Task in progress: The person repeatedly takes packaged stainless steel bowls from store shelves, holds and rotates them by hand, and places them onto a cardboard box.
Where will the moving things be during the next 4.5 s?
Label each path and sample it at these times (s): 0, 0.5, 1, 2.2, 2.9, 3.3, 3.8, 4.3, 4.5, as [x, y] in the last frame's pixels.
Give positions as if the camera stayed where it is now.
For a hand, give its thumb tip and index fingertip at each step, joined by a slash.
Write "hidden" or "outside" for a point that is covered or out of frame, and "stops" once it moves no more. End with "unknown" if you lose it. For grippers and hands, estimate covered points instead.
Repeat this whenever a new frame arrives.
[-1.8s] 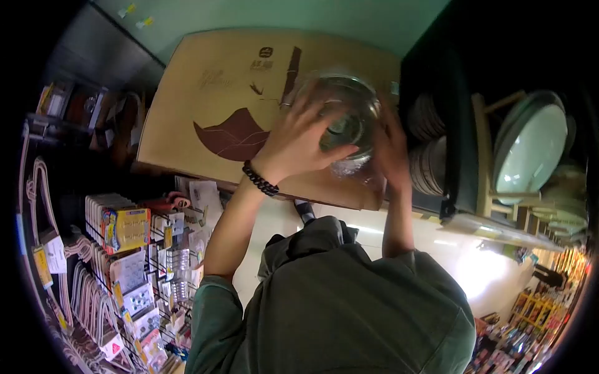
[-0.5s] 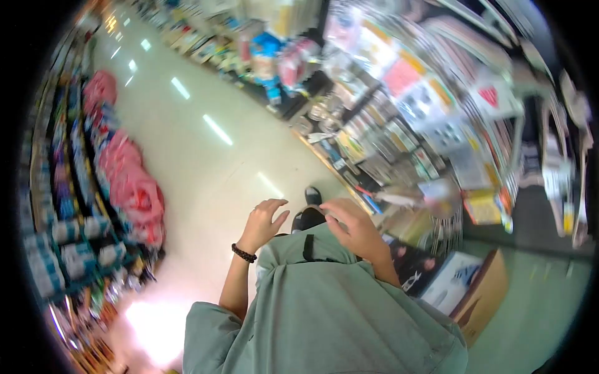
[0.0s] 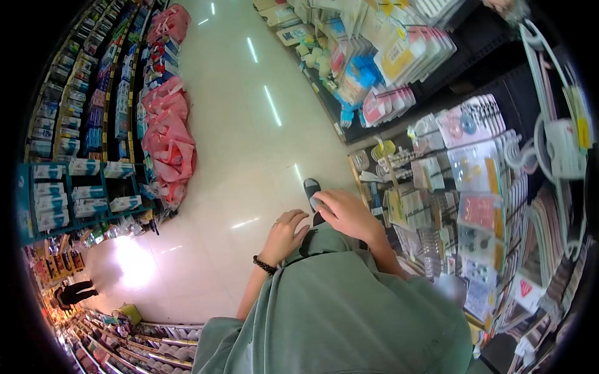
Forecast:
left hand: [308, 227]/[306, 216] [285, 139]/[283, 132] [240, 35]/[241, 33] outside outside outside outside outside outside
right hand: [321, 210]/[318, 197] [304, 121]/[301, 114] [253, 39]/[252, 38] outside outside outside outside outside outside

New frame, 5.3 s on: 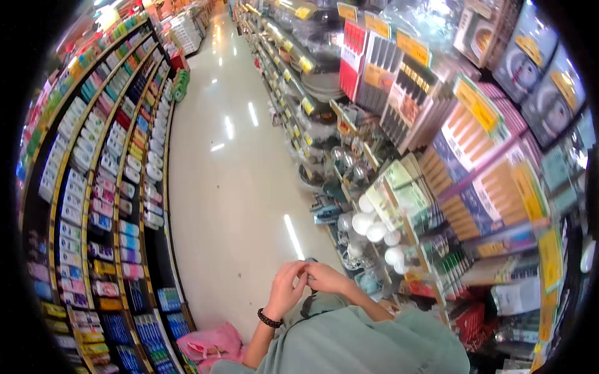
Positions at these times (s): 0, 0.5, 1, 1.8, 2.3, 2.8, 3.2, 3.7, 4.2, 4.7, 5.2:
plastic-wrapped stainless steel bowl: hidden [329, 39] [329, 39] [326, 33] [302, 42] [287, 148] [280, 238] [297, 346] outside outside outside
left hand: [304, 274]/[306, 264] [294, 153]/[297, 145] [313, 44]/[314, 35] [310, 27]/[312, 28] [280, 49]/[283, 48] [252, 120]/[264, 104] [277, 221]/[288, 226] [308, 333]/[315, 336] outside outside outside
right hand: [304, 278]/[300, 273] [294, 165]/[289, 160] [305, 66]/[315, 60] [316, 37]/[334, 43] [297, 53]/[310, 51] [288, 169]/[292, 159] [265, 253]/[285, 259] outside/[291, 370] outside outside outside

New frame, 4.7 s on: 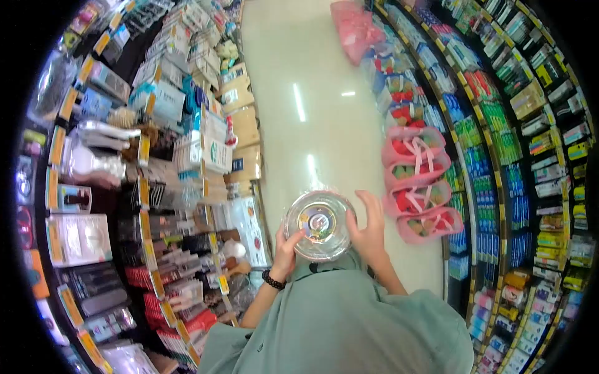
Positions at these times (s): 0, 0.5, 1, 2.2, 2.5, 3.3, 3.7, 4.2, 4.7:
plastic-wrapped stainless steel bowl: [319, 224] [308, 132] [281, 55] outside outside outside outside outside outside
left hand: [302, 232]/[298, 215] [285, 138]/[288, 138] [266, 64]/[270, 64] [242, 2]/[244, 5] outside outside outside outside outside
right hand: [350, 211]/[360, 192] [310, 149]/[306, 133] [278, 60]/[274, 52] outside outside outside outside outside outside

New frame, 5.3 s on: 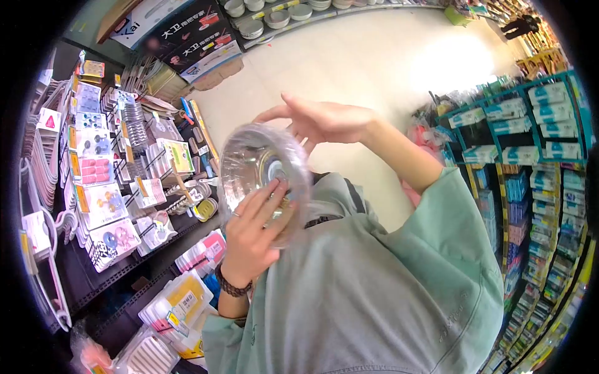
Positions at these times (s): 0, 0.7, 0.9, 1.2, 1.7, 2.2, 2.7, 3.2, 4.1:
plastic-wrapped stainless steel bowl: [265, 183] [184, 39] [176, 31] [167, 26] outside outside outside outside outside
left hand: [285, 231]/[290, 206] [152, 77]/[174, 59] [151, 63]/[173, 50] [148, 60]/[165, 51] [134, 10]/[137, 10] outside outside outside outside
right hand: [280, 106]/[260, 127] [190, 33]/[203, 10] [179, 18]/[193, 7] [167, 13]/outside outside outside outside outside outside

